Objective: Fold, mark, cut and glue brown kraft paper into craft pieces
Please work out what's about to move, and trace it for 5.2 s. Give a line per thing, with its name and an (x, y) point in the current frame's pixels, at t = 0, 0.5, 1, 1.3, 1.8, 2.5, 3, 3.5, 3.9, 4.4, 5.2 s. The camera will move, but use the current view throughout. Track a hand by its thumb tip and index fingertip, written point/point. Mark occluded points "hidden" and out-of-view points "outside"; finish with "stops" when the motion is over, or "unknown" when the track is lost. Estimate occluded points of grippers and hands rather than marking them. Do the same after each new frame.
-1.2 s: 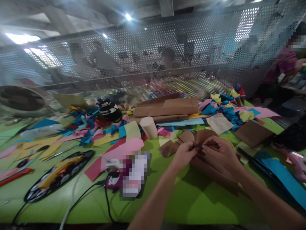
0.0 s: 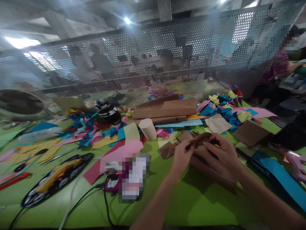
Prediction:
left hand: (194, 145)/(198, 140) (196, 147)/(200, 135) (195, 148)/(198, 134) (192, 148)/(197, 137) (193, 149)/(197, 137) (198, 144)/(199, 148) (197, 144)/(196, 148) (196, 143)/(195, 147) (196, 143)/(196, 148) (196, 144)/(194, 147) (194, 145)/(193, 149)
right hand: (206, 142)/(208, 145) (207, 140)/(207, 143) (206, 141)/(206, 144) (204, 143)/(204, 141) (207, 140)/(206, 143) (210, 139)/(208, 142) (211, 138)/(208, 141) (210, 137)/(208, 140) stops

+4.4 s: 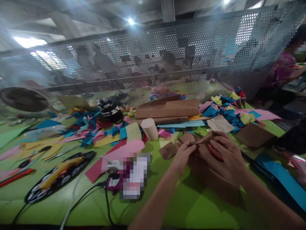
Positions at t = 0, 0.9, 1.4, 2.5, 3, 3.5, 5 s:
left hand: (198, 146)/(196, 148) (196, 146)/(195, 150) (194, 146)/(194, 151) (192, 148)/(194, 150) (196, 149)/(197, 150) (195, 148)/(197, 150) (196, 144)/(196, 152)

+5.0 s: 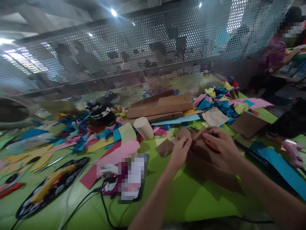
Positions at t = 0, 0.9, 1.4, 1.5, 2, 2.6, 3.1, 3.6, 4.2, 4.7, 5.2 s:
red-handled scissors: (212, 145) (211, 145) (211, 145) (211, 144) (211, 145) (211, 144) (210, 144) (209, 143) (209, 144) (210, 143) (208, 137)
left hand: (192, 139)/(193, 147) (193, 140)/(193, 146) (193, 141)/(193, 143) (192, 141)/(192, 142) (193, 142)/(190, 143) (191, 140)/(190, 144) (192, 141)/(192, 146) (199, 148)/(199, 143) (201, 146)/(202, 141) (200, 148)/(198, 147) (199, 149)/(199, 149)
right hand: (204, 133)/(205, 137) (205, 133)/(206, 138) (206, 132)/(207, 137) (206, 132)/(206, 137) (205, 133)/(205, 137) (205, 133)/(205, 138) (205, 133)/(204, 138) (198, 143)/(199, 146) (198, 145)/(197, 141) (201, 144)/(198, 139) (201, 142)/(199, 143)

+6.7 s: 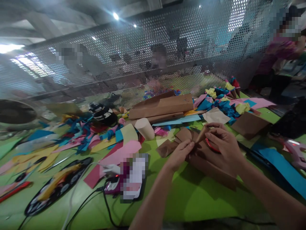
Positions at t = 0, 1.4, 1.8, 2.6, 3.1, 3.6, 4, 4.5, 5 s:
left hand: (195, 142)/(197, 149) (193, 143)/(194, 147) (192, 139)/(194, 147) (193, 142)/(192, 148) (194, 143)/(194, 145) (193, 142)/(194, 147) (194, 147)/(197, 150) (197, 146)/(198, 151) (195, 145)/(201, 138)
right hand: (207, 132)/(206, 137) (204, 136)/(203, 137) (203, 136)/(202, 138) (203, 137)/(201, 139) (205, 135)/(202, 138) (204, 136)/(201, 139) (200, 141)/(201, 145) (202, 141)/(201, 143) (201, 144)/(197, 144)

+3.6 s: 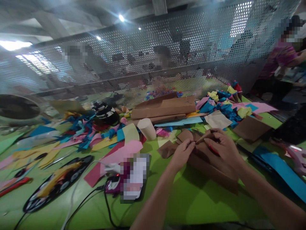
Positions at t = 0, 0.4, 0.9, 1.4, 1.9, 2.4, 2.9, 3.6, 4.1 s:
brown kraft paper sheet: (210, 162) (211, 164) (212, 165) (213, 158) (210, 156) (209, 150) (208, 155) stops
red-handled scissors: (213, 149) hidden hidden hidden hidden (211, 141) (211, 150) stops
left hand: (195, 143)/(196, 149) (196, 149)/(199, 152) (199, 148)/(200, 153) (198, 147)/(203, 141) (195, 147)/(197, 146) (189, 139)/(189, 140) (192, 142)/(192, 142) (191, 141)/(190, 137) (195, 142)/(196, 138)
right hand: (207, 138)/(203, 141) (203, 143)/(204, 148) (205, 143)/(204, 145) (203, 146)/(200, 146) (199, 149)/(195, 147) (205, 141)/(203, 133) (203, 141)/(200, 138) (206, 138)/(206, 135) (204, 140)/(204, 136)

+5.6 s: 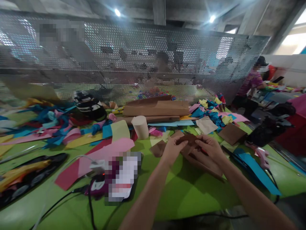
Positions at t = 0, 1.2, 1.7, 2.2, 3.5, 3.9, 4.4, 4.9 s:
brown kraft paper sheet: (199, 157) (197, 150) (200, 153) stops
pink hot glue gun: (261, 155) (261, 155) hidden hidden (218, 156) (218, 157) (216, 158) (221, 155)
left hand: (189, 141)/(190, 138) (188, 140)/(184, 135) (187, 142)/(185, 137) (189, 142)/(188, 139) (187, 143)/(191, 142) stops
right hand: (195, 141)/(194, 140) (272, 158)/(272, 159) unknown

